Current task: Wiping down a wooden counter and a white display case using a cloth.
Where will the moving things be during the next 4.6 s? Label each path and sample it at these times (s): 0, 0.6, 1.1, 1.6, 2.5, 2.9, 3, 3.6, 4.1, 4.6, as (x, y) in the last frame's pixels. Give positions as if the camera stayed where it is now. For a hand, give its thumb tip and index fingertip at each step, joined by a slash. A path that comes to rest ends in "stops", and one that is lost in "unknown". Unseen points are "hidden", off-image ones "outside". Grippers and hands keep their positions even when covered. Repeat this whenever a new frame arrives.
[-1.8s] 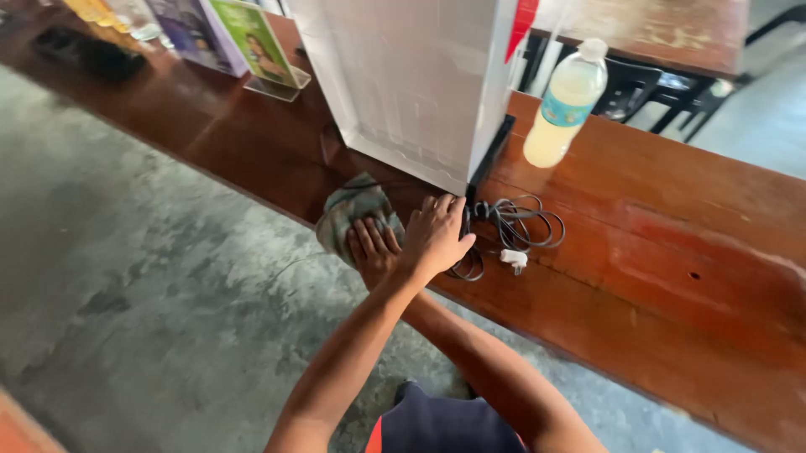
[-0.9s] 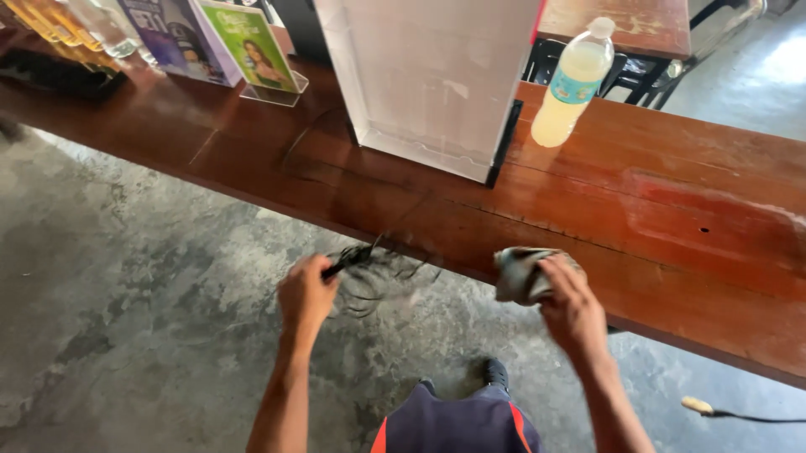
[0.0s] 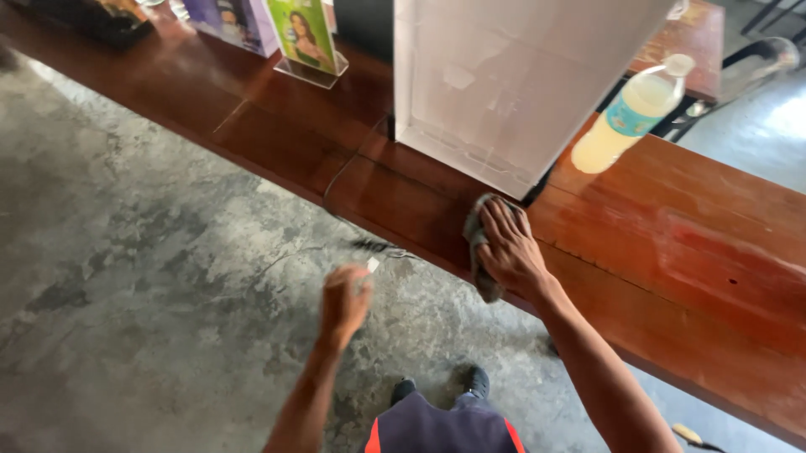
grey-green cleaning cloth: (485, 239) (380, 150) (408, 175) (595, 276) (697, 225) (694, 207) (696, 210) (652, 276) (597, 313) (491, 371)
black power cord with white plug: (375, 248) (354, 269) stops
left hand: (366, 283)/(364, 273) (408, 178)/(383, 159) (466, 213)/(437, 187) (592, 296)/(602, 284) (717, 236)/(721, 206) (714, 217)/(716, 189) (712, 223)/(712, 194) (656, 297)/(662, 264) (568, 322)/(592, 307) (495, 367)/(489, 338)
right hand: (483, 243)/(486, 204) (383, 181)/(369, 156) (418, 207)/(410, 175) (592, 331)/(609, 285) (713, 238)/(725, 217) (711, 218)/(723, 197) (713, 222)/(724, 201) (653, 299)/(671, 273) (595, 344)/(608, 317) (513, 362)/(516, 352)

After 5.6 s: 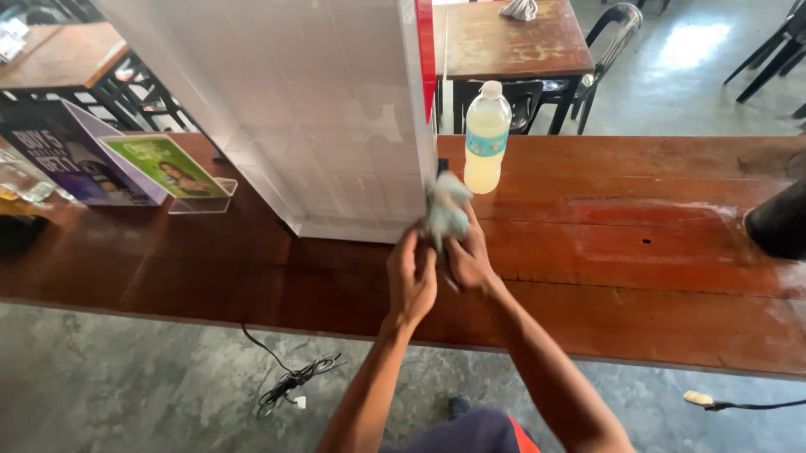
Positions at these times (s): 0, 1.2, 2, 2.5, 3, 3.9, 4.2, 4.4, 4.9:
grey-green cleaning cloth: (445, 214) (435, 43) (445, 172) (435, 45) (449, 116) (422, 34) (438, 102) (438, 146) (438, 171)
left hand: (428, 246)/(425, 223) (412, 213)/(421, 203) (363, 212)/(365, 207) (273, 200)/(230, 182) (287, 195)/(237, 181) (293, 195)/(243, 181) (298, 196)/(246, 184) (300, 200)/(247, 190) (305, 215)/(259, 201)
right hand: (452, 229)/(443, 204) outside (446, 172)/(430, 168) outside (444, 129)/(430, 116) outside (432, 120)/(425, 111) (435, 151)/(431, 145) (438, 167)/(433, 168)

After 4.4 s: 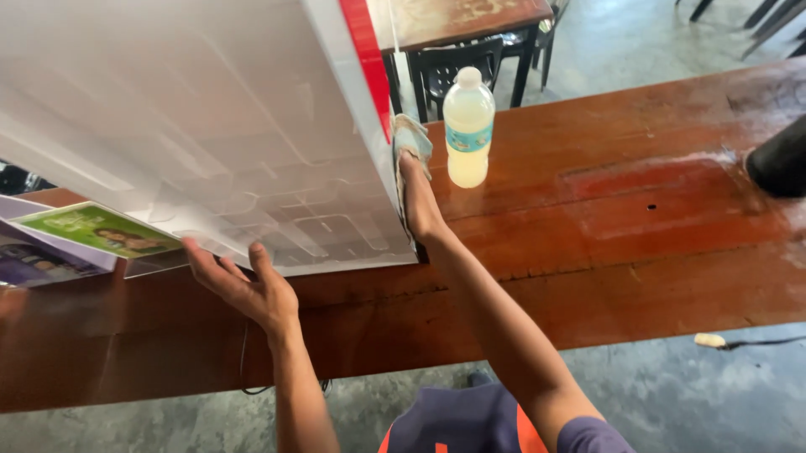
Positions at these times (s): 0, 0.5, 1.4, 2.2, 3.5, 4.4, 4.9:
grey-green cleaning cloth: (409, 145) (413, 171) (425, 177) (436, 199) (438, 219) (422, 164) (433, 212)
left hand: (257, 245)/(186, 244) (268, 259)/(205, 250) (280, 266)/(226, 258) (279, 269)/(232, 258) (294, 275)/(235, 260) stops
right hand: (408, 154)/(399, 143) (412, 169)/(405, 167) (419, 166)/(413, 161) (426, 200)/(420, 200) (427, 223)/(424, 226) (414, 169)/(409, 163) (421, 221)/(414, 228)

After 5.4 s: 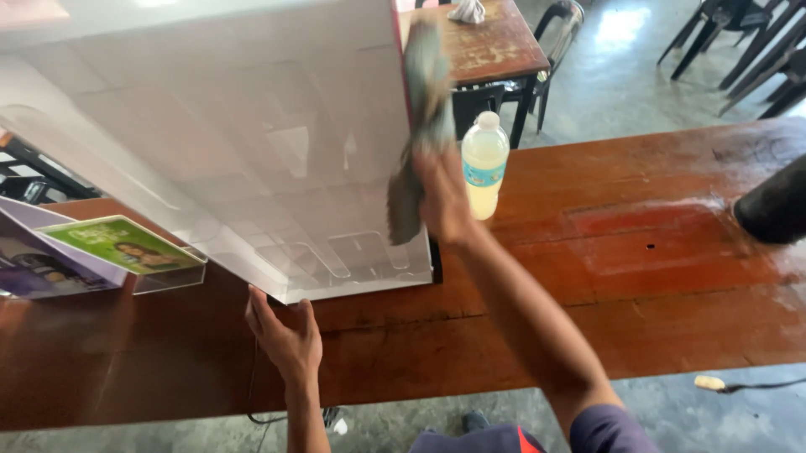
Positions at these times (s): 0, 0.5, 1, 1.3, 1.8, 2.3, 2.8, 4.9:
grey-green cleaning cloth: (422, 120) (435, 33) (434, 181) (439, 32) outside (431, 216) (446, 285) (288, 334)
left hand: (304, 299)/(248, 286) (303, 301)/(247, 285) (309, 300)/(246, 287) (307, 302)/(247, 289) (308, 302)/(248, 288) (312, 302)/(246, 291) (454, 375)/(454, 353) (245, 355)/(282, 328)
right hand: (423, 168)/(414, 154) (434, 50)/(421, 14) (438, 201)/(419, 195) (452, 86)/(422, 54) (448, 29)/outside (432, 243)/(422, 236) (428, 322)/(428, 295) unknown

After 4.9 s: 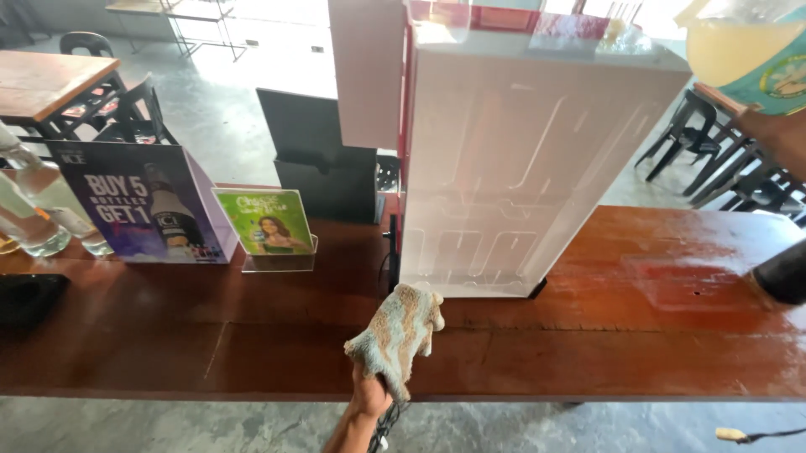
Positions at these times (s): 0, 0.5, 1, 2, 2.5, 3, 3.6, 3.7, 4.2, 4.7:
grey-green cleaning cloth: (397, 333) (381, 347) (353, 258) (469, 93) (496, 101) (544, 104) (514, 84) (494, 78) (499, 87) (530, 123)
left hand: (358, 348)/(387, 329) (348, 360)/(371, 342) (352, 301)/(367, 273) (496, 120)/(494, 45) (532, 113)/(534, 77) (613, 144)/(617, 111) (517, 114)/(506, 73) (490, 110)/(477, 68) (477, 108)/(485, 58) (543, 180)/(550, 126)

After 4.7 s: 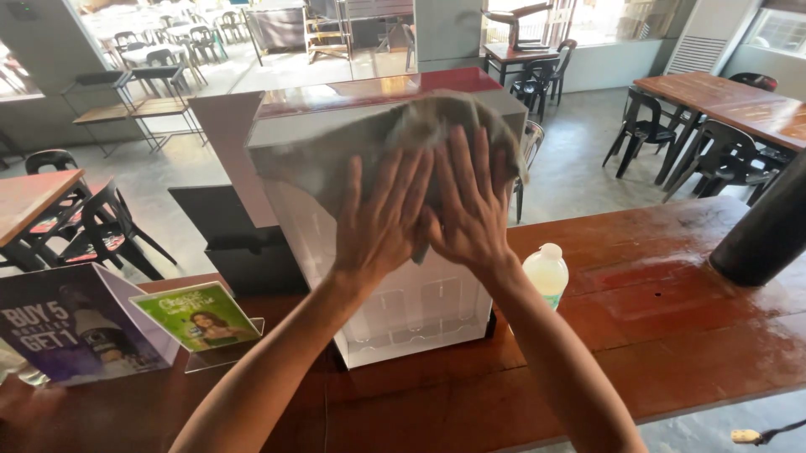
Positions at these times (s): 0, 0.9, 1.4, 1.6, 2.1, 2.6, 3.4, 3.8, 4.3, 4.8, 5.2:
grey-green cleaning cloth: (403, 157) (437, 199) (415, 133) (353, 143) (312, 132) (310, 159) (317, 305) (328, 302) (320, 281) (337, 269) (324, 321)
left hand: (432, 207)/(423, 156) (436, 230)/(446, 195) (421, 157)/(406, 102) (361, 161)/(334, 110) (301, 201)/(261, 168) (304, 245)/(270, 210) (331, 355)/(301, 325) (316, 339)/(326, 323) (280, 294)/(318, 283) (299, 300)/(328, 289) (311, 334)/(333, 321)
right hand: (427, 204)/(443, 146) (442, 223)/(468, 174) (416, 151)/(425, 99) (356, 145)/(358, 106) (276, 192)/(254, 132) (284, 226)/(264, 180) (338, 349)/(322, 319) (335, 350)/(326, 319) (320, 365)/(316, 296) (350, 305)/(339, 278) (326, 322)/(321, 314)

